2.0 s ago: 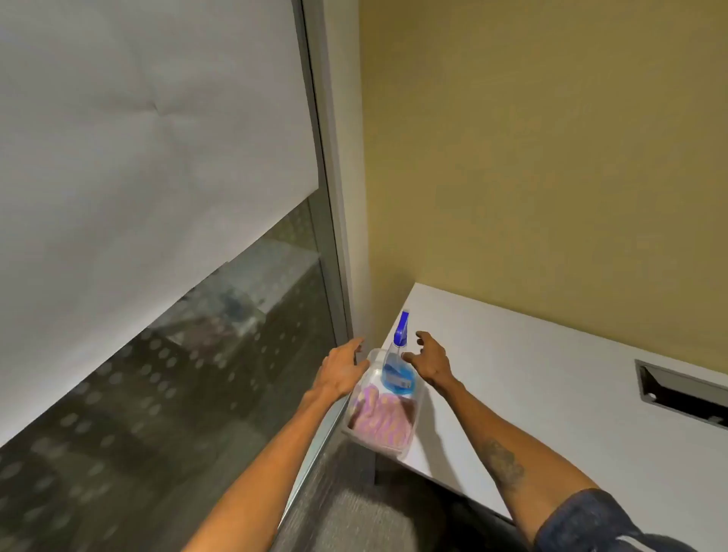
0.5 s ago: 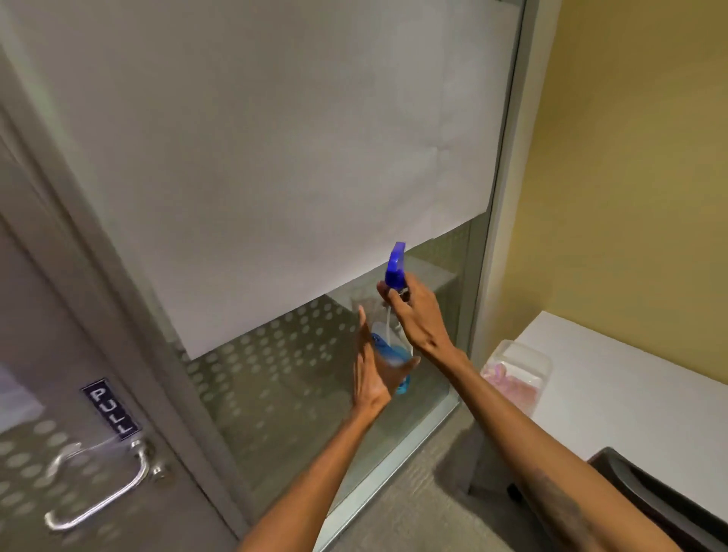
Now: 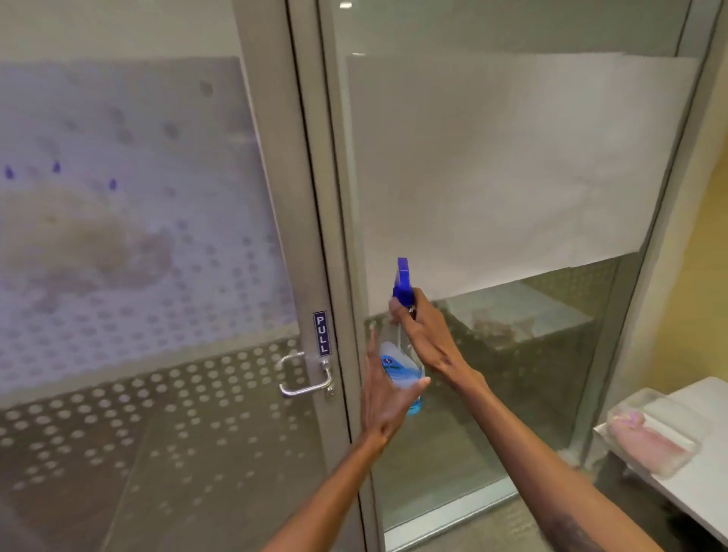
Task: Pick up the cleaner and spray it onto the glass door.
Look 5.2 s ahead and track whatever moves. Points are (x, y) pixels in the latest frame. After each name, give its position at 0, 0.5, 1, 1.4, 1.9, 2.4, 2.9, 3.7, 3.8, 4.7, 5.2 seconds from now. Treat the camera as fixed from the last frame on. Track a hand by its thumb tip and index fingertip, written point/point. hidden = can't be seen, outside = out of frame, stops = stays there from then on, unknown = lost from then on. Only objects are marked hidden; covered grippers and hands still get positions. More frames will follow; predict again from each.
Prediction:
spray bottle with blue nozzle: (402, 345) (198, 344) (36, 324) (55, 301) (67, 288) (57, 289) (44, 295) outside outside outside (56, 305)
left hand: (431, 380)/(371, 322) (247, 377)/(162, 318) (90, 356)/(17, 297) (113, 331)/(36, 277) (126, 317)/(52, 267) (118, 319)/(43, 265) (102, 328)/(29, 271) (18, 322)/outside (1, 328)/outside (2, 342)/outside (125, 336)/(54, 282)
right hand: (391, 298)/(393, 305) (162, 271)/(196, 268) (27, 253)/(47, 253) (39, 229)/(55, 230) (39, 208)/(59, 217) (33, 210)/(58, 221) (26, 212)/(45, 232) outside outside outside (43, 237)/(58, 237)

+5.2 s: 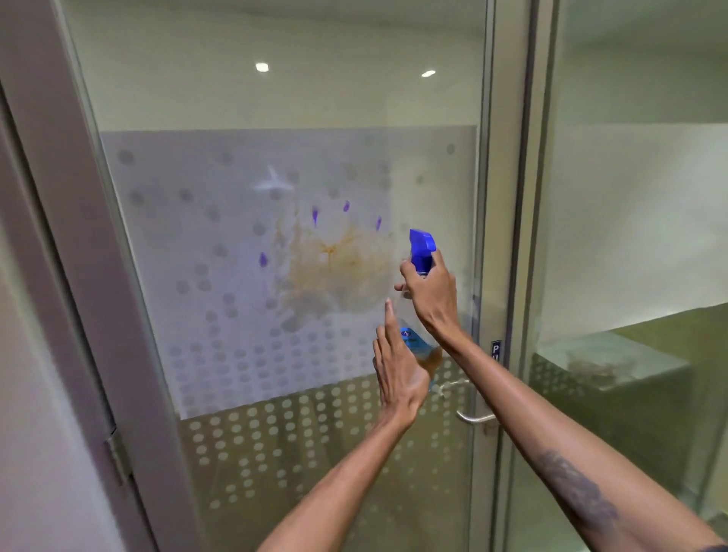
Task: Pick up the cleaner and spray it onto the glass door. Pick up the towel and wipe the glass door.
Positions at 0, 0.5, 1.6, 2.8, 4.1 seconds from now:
spray bottle with blue nozzle: (419, 319) (533, 318) outside outside outside
left hand: (440, 349)/(385, 301) (564, 349)/(514, 300) outside outside outside
right hand: (406, 263)/(411, 264) (544, 276)/(551, 284) outside outside outside

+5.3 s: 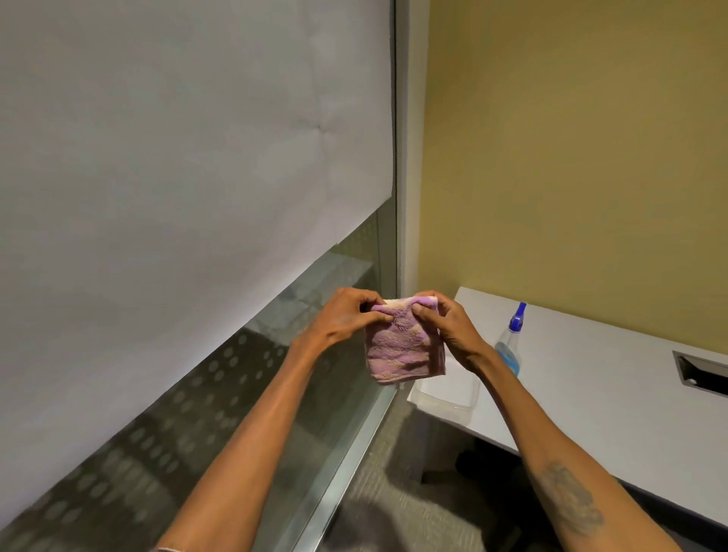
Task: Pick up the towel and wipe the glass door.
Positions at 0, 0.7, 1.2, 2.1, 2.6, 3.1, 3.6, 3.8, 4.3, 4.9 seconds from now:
pink and white striped towel: (404, 340) outside hidden hidden hidden hidden hidden hidden hidden hidden
left hand: (386, 319)/(381, 316) outside unknown
right hand: (413, 305)/(408, 303) outside/(367, 546) unknown

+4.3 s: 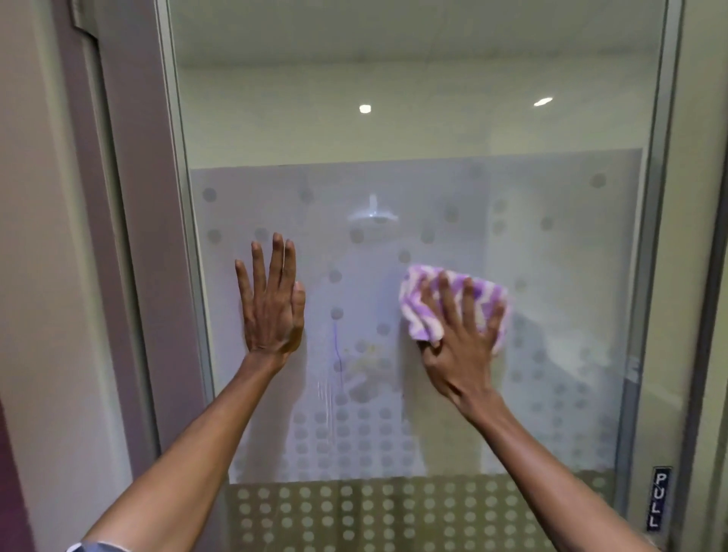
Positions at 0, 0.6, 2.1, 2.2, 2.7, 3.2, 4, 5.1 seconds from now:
pink and white striped towel: (454, 308) (379, 346) (444, 326) (419, 309) (423, 426) (417, 328) (406, 320) (473, 355)
left hand: (292, 284)/(281, 243) (293, 282)/(280, 242) (304, 282)/(282, 243) (303, 282)/(282, 244) (302, 282)/(281, 244) (301, 282)/(280, 244) (302, 282)/(280, 243) (316, 327)/(281, 295)
right hand: (419, 327)/(426, 289) (344, 364)/(344, 323) (402, 327)/(432, 289) (376, 308)/(406, 269) (400, 443)/(403, 399) (373, 332)/(394, 291) (363, 324)/(380, 284) (425, 354)/(455, 320)

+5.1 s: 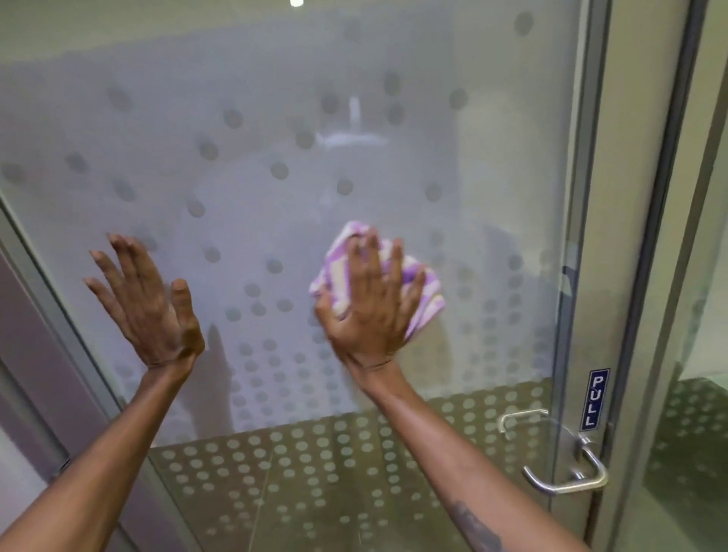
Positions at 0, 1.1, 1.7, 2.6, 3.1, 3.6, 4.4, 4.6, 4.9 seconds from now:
pink and white striped towel: (378, 285) (345, 260) (512, 156) (542, 129) (329, 84) (153, 109) (246, 210) (272, 200) (199, 203)
right hand: (322, 290)/(351, 245) (297, 272)/(303, 222) (467, 129)/(517, 93) (503, 107)/(554, 57) (260, 60)/(299, 2) (75, 115)/(80, 39) (224, 246)/(193, 205) (235, 213)/(211, 169) (156, 234)/(135, 178)

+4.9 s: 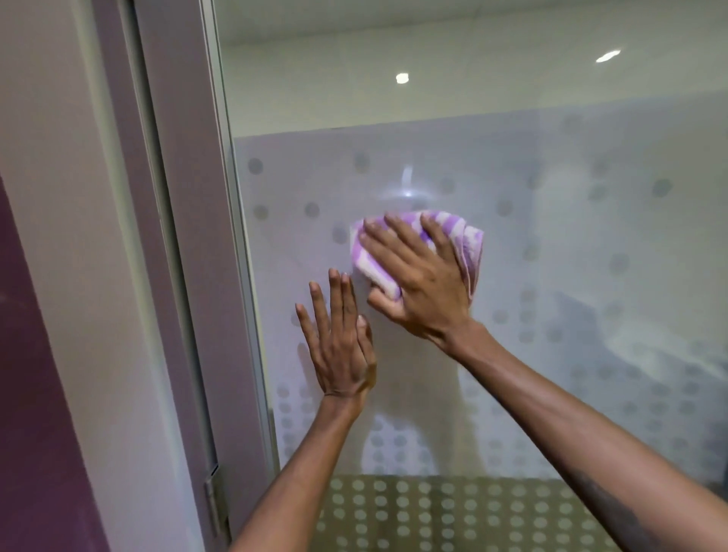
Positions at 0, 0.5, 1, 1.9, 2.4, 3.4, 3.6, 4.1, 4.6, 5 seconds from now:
pink and white striped towel: (417, 255) (550, 280) (495, 445) (465, 484) (440, 411) (546, 266) (511, 333) (566, 434) (507, 474) (511, 521)
left hand: (355, 315)/(337, 277) (356, 314)/(336, 276) (357, 315)/(338, 278) (354, 314)/(334, 279) (354, 316)/(333, 280) (358, 317)/(337, 279) (356, 313)/(332, 277) (401, 340)/(383, 306) (474, 456)/(486, 437) (462, 480)/(468, 453)
right hand: (374, 277)/(370, 229) (496, 281)/(506, 237) (463, 468)/(452, 426) (450, 483)/(431, 459) (404, 414)/(406, 376) (503, 271)/(522, 227) (482, 332)/(477, 290) (585, 385)/(558, 381) (591, 463)/(554, 427) (607, 525)/(592, 491)

